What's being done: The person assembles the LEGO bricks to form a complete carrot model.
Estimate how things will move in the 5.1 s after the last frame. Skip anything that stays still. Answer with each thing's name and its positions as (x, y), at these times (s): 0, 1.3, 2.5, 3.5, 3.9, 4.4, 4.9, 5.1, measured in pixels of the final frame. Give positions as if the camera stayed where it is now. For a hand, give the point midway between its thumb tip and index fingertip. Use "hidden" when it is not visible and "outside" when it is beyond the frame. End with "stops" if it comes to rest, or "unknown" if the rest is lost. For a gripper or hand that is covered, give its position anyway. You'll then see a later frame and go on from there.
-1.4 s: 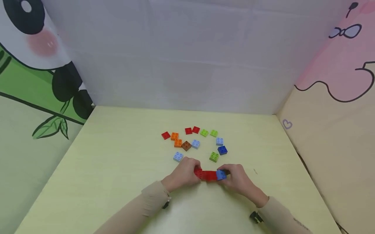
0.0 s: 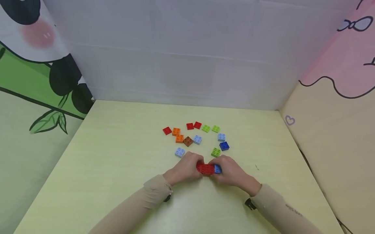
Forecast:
light blue square brick: (180, 152) (180, 152) (180, 153) (182, 157) (188, 164) (192, 167) stops
left hand: (198, 170) (199, 172) (178, 154) (182, 157) (188, 164) (192, 166) stops

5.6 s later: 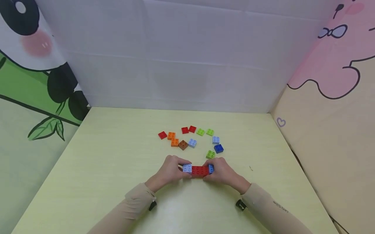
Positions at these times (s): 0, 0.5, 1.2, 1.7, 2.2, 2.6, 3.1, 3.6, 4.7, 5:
right hand: (197, 173) (197, 173) (197, 173) (197, 173) (201, 172) (205, 172) (212, 160) (205, 153) (202, 152) (201, 151)

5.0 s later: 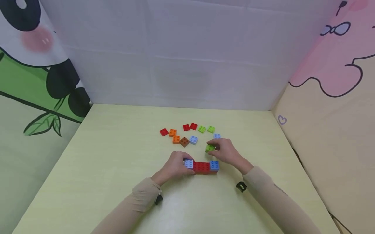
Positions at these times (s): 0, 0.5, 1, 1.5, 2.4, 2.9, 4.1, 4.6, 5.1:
red-topped LEGO assembly: (202, 167) (201, 166) (200, 164) (199, 161) (199, 161) (199, 161) (196, 156) stops
light blue square brick: (189, 164) (189, 162) (188, 160) (188, 157) (188, 157) (188, 157) (185, 152) stops
lime green square brick: (210, 148) (207, 151) (204, 157) (205, 157) (205, 157) (205, 157) (201, 153) stops
left hand: (190, 166) (190, 165) (190, 162) (189, 159) (189, 159) (189, 159) (186, 155) stops
right hand: (202, 148) (199, 151) (195, 157) (195, 157) (196, 157) (195, 158) (191, 154) stops

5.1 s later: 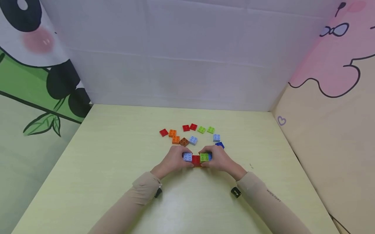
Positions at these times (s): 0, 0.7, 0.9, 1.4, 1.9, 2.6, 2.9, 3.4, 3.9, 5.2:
brown square brick: (184, 142) (184, 142) (184, 142) (186, 143) (186, 142) (186, 143) (190, 147) (195, 151) (197, 153) (196, 157)
left hand: (188, 160) (182, 138) (181, 139) (182, 145) (183, 144) (186, 143) (190, 146) (195, 151) (196, 154) (195, 158)

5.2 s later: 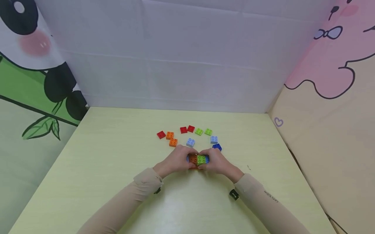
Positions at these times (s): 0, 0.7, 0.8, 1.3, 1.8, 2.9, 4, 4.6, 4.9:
right hand: (192, 161) (192, 162) (192, 162) (192, 161) (191, 162) (202, 150) (207, 149) (208, 147) (207, 145)

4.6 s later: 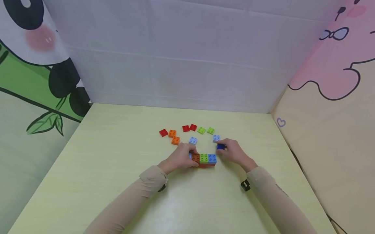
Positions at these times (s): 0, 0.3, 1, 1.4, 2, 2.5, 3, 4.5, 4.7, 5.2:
dark blue square brick: (221, 147) (219, 144) (212, 149) (209, 153) stops
right hand: (211, 146) (210, 144) (203, 149) (200, 154) (200, 156) stops

